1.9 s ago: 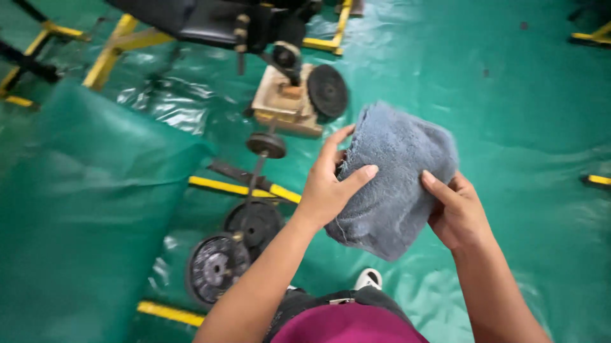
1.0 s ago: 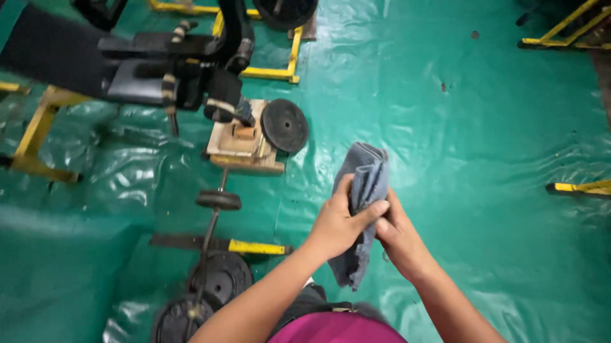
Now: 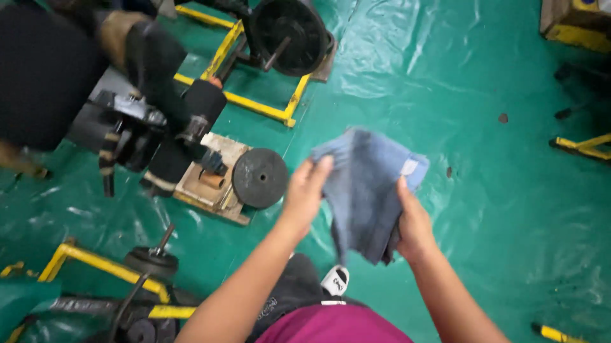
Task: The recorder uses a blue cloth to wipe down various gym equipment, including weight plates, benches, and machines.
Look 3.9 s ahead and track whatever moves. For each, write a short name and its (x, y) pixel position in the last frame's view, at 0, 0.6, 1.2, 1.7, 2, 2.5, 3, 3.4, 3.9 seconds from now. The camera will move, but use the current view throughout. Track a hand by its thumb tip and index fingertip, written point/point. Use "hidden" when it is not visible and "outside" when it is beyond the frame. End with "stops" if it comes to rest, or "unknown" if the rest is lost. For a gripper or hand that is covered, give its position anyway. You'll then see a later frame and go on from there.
blue cloth: (366, 191) (418, 68) outside outside outside outside outside outside (310, 19)
left hand: (332, 163)/(341, 155) (408, 32)/(406, 30) outside outside outside outside outside outside (331, 22)/(316, 28)
right hand: (405, 180)/(378, 178) (441, 59)/(421, 66) outside outside outside outside outside outside (322, 13)/(312, 16)

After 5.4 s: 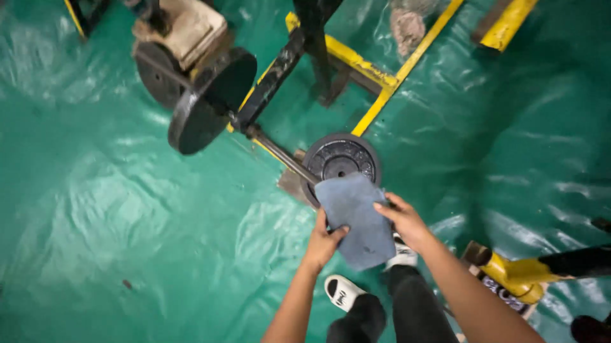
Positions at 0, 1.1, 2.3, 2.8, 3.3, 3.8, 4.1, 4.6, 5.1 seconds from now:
blue cloth: (355, 218) (345, 177) (345, 173) (352, 172) (332, 164) (335, 151) (327, 140) (310, 165) (308, 185)
left hand: (348, 228)/(329, 199) (348, 196)/(330, 186) (353, 183)/(327, 178) (347, 183)/(330, 176) (341, 189)/(323, 179) (345, 191)/(322, 178) (348, 189)/(320, 177) (346, 188)/(332, 183) (336, 227)/(320, 218)
right hand: (378, 206)/(381, 194) (365, 182)/(367, 166) (353, 184)/(342, 168) (363, 174)/(349, 171) (345, 167)/(329, 164) (333, 152)/(328, 143) (331, 144)/(320, 133) (310, 167)/(307, 166) (316, 184)/(303, 185)

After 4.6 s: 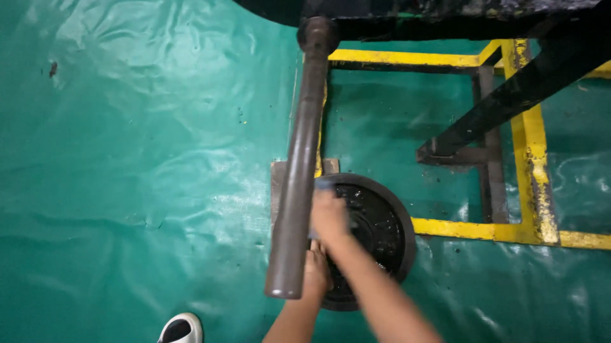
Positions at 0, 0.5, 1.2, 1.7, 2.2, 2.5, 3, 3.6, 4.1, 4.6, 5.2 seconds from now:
blue cloth: (323, 200) (292, 218) (363, 224) (368, 210) (411, 218) (377, 289) (397, 298) hidden hidden hidden hidden
left hand: (326, 272)/(318, 246) (254, 305)/(253, 269) (333, 285)/(331, 233) (342, 287)/(328, 227) (346, 289)/(333, 228) (346, 298)/(333, 232) (369, 269)/(372, 268) unknown
right hand: (320, 202)/(320, 197) (300, 229)/(287, 211) (376, 241)/(363, 214) (371, 234)/(359, 208) (413, 227)/(416, 203) (374, 304)/(378, 275) (457, 309)/(419, 287) unknown

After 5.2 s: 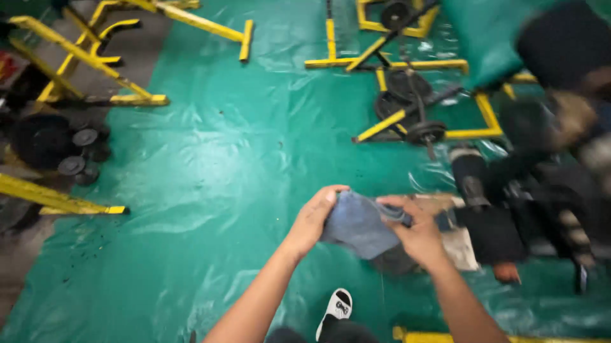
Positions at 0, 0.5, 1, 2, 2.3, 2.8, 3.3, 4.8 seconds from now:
blue cloth: (361, 224) (302, 81) outside outside outside outside outside outside
left hand: (336, 196)/(345, 189) (288, 72)/(296, 76) outside outside outside outside outside outside
right hand: (382, 216)/(382, 198) (314, 74)/(313, 61) outside outside outside outside outside outside

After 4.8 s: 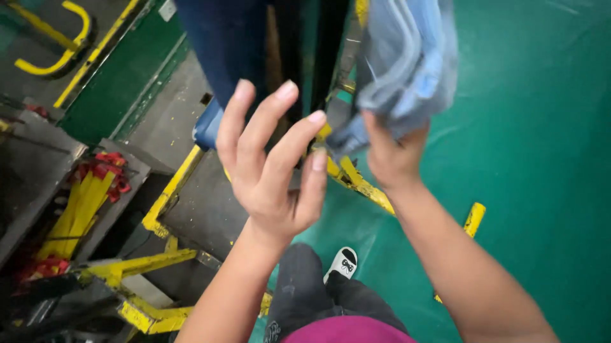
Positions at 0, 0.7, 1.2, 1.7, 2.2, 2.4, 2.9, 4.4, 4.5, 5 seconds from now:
blue cloth: (403, 71) (382, 81) (394, 80) (342, 124) (335, 143) (363, 126) (340, 133) (337, 124) (332, 132) (340, 147)
left hand: (319, 145)/(316, 118) (275, 109)/(206, 49) (283, 104)/(212, 30) (271, 118)/(201, 46) (268, 119)/(205, 48) (267, 118)/(200, 48) (265, 120)/(205, 49) (299, 188)/(298, 146) (300, 180)/(300, 145) (334, 157)/(329, 132)
right hand: (368, 108)/(385, 89) (324, 129)/(322, 130) (354, 100)/(342, 68) (314, 128)/(304, 113) (304, 161)/(307, 145) (330, 150)/(323, 135) (317, 138)/(308, 124) (317, 136)/(316, 136) (317, 141)/(312, 150) (324, 167)/(325, 176)

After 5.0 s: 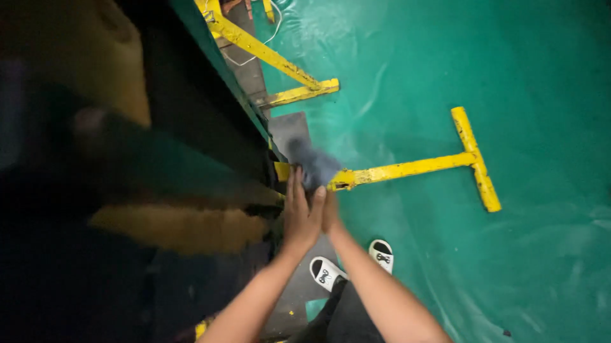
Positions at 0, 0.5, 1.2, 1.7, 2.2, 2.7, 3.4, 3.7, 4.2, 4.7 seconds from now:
blue cloth: (313, 164) (311, 172) (338, 199) (515, 217) outside outside outside outside outside outside
left hand: (322, 190)/(297, 169) (331, 191)/(306, 170) (323, 179)/(315, 168) (517, 209)/(509, 159) outside outside outside outside outside outside
right hand: (316, 193)/(323, 198) (312, 196)/(312, 188) (346, 192)/(344, 195) (537, 219)/(503, 197) outside outside outside outside outside outside

